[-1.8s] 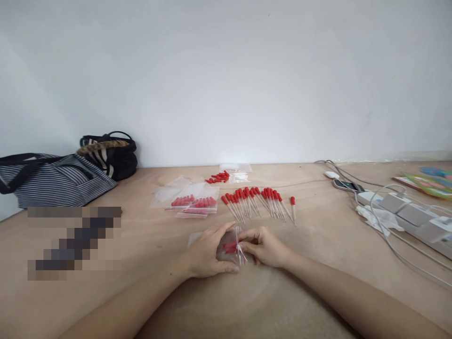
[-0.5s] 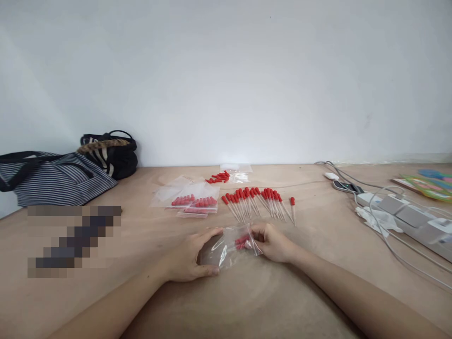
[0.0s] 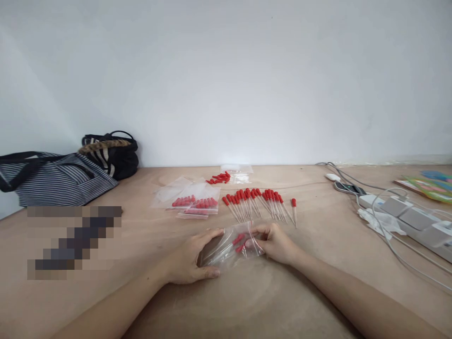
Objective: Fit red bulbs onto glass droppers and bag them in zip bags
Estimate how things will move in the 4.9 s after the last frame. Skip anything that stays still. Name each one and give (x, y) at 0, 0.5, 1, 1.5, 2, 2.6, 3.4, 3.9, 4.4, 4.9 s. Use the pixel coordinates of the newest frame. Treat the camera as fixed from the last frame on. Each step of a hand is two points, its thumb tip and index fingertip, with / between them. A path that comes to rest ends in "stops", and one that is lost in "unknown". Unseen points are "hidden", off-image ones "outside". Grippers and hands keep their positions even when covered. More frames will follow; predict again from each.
red-bulb glass dropper: (295, 211) (296, 210) (278, 220) (250, 243) (238, 258) (230, 259) stops
red-bulb glass dropper: hidden hidden hidden hidden hidden hidden (296, 205) (308, 200) (288, 215) (261, 237)
red-bulb glass dropper: hidden hidden hidden hidden hidden (286, 209) (298, 211) stops
right hand: (247, 240)/(244, 239) (294, 205)/(294, 204) (282, 207)/(283, 199) (262, 227)/(266, 223) (253, 256)/(245, 258) (270, 215)/(275, 216) (288, 205)/(291, 202) (300, 194)/(308, 194) unknown

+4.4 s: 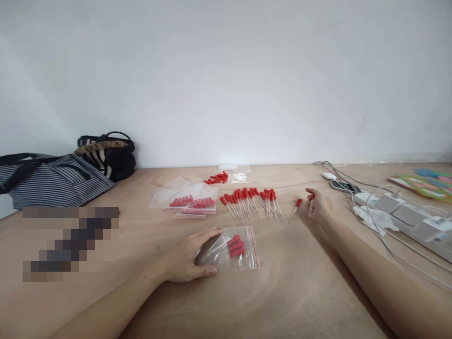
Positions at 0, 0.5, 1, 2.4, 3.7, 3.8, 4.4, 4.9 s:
red-bulb glass dropper: (286, 214) (259, 235) (260, 235) (224, 260) (221, 256) stops
red-bulb glass dropper: (295, 209) (295, 209) (295, 209) (295, 209) (302, 212) (303, 213) (302, 216) (272, 232)
left hand: (216, 273)/(221, 232) (216, 273)/(221, 233) (215, 273)/(221, 232) (216, 272)/(221, 231) (215, 263)/(223, 233) stops

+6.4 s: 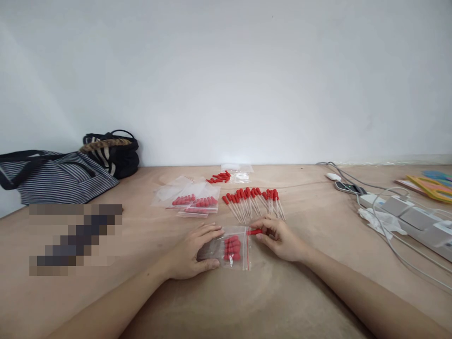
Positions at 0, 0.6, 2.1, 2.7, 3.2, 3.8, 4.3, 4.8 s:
red-bulb glass dropper: (243, 234) (233, 236) (224, 235) (224, 236) (221, 236) (220, 238) hidden hidden
left hand: (218, 264)/(225, 233) (218, 264)/(226, 234) (217, 263)/(218, 221) (217, 263)/(219, 223) (217, 263)/(220, 224) (216, 268)/(219, 225) (213, 245)/(221, 234) (230, 283)/(229, 253)
right hand: (257, 235)/(249, 229) (242, 239)/(232, 232) (236, 231)/(238, 231) (236, 238)/(231, 231) (232, 233)/(229, 231) (233, 238)/(233, 235) (253, 245)/(255, 246) (253, 253)/(246, 243)

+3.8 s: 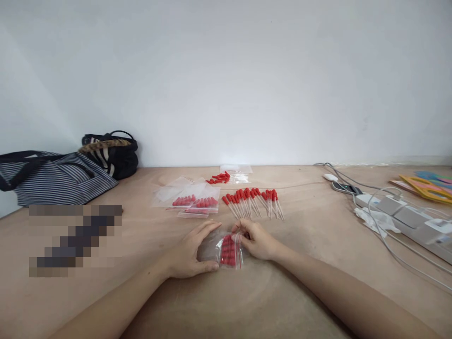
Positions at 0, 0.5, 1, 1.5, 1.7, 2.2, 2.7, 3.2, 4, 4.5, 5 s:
clear zip bag of droppers: (222, 249) (229, 243) (229, 241) (227, 238) (225, 238) stops
left hand: (217, 267)/(220, 225) (214, 245)/(222, 234) (231, 281)/(230, 252) (228, 263)/(230, 265) (228, 262)/(229, 263) (230, 261)/(225, 264) (225, 251)/(229, 258) (223, 248)/(225, 258) (226, 252)/(226, 249) (228, 249)/(229, 244) (228, 255)/(232, 242)
right hand: (233, 238)/(234, 235) (254, 245)/(256, 245) (254, 252)/(246, 242) (249, 242)/(236, 237) (242, 242)/(235, 236) (245, 236)/(247, 241) (242, 237)/(238, 235) (240, 235)/(235, 231) (237, 253)/(229, 248) (239, 248)/(230, 247) (239, 257)/(234, 244)

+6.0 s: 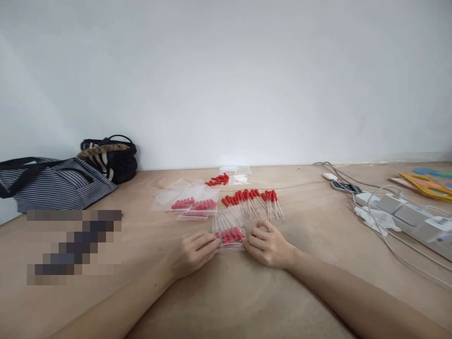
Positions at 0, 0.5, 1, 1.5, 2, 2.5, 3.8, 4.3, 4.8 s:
clear zip bag of droppers: (230, 231) (228, 231) (228, 229) (231, 228) (226, 226) (224, 231) (183, 203) stops
clear zip bag: hidden hidden hidden hidden hidden hidden hidden (127, 169) (230, 240)
spare empty zip bags: (166, 198) (166, 198) (166, 198) (166, 198) (166, 198) (166, 198) (165, 194) (157, 179) (227, 220)
left hand: (214, 247)/(220, 247) (215, 248)/(223, 250) (224, 247)/(231, 251) (219, 246)/(225, 247) (212, 245)/(220, 244) (207, 246)/(218, 243) (166, 196)/(153, 197) (147, 181)/(146, 184) (211, 235)/(203, 213)
right hand: (246, 244)/(247, 248) (244, 241)/(243, 245) (237, 243)/(236, 246) (233, 243)/(232, 246) (241, 238)/(237, 239) (244, 240)/(231, 236) (249, 242)/(238, 242) (248, 239)/(239, 237) (259, 218)/(254, 213)

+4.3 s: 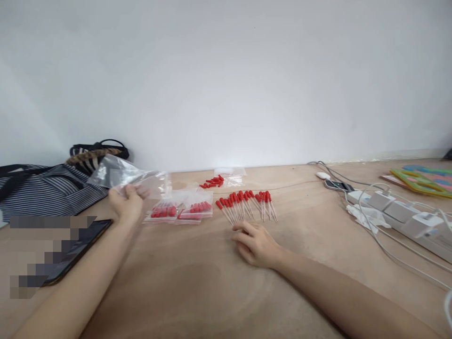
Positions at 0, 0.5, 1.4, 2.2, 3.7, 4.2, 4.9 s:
clear zip bag: (117, 174) (223, 244) (218, 247) (217, 260) stops
spare empty zip bags: (148, 184) (219, 223) (178, 201) stops
red-bulb glass dropper: hidden hidden hidden (267, 206) (258, 229) (252, 233) (240, 256)
left hand: (139, 186)/(137, 189) (204, 238)/(196, 216) (162, 201)/(160, 195) (232, 285)/(234, 244) (247, 287)/(237, 232) (247, 287)/(239, 233) (246, 283)/(240, 234)
right hand: (242, 242)/(232, 240) (253, 219)/(248, 215) (241, 238)/(238, 224) (265, 202)/(269, 206) (255, 221)/(260, 215) (251, 226)/(253, 218) (249, 246)/(249, 239)

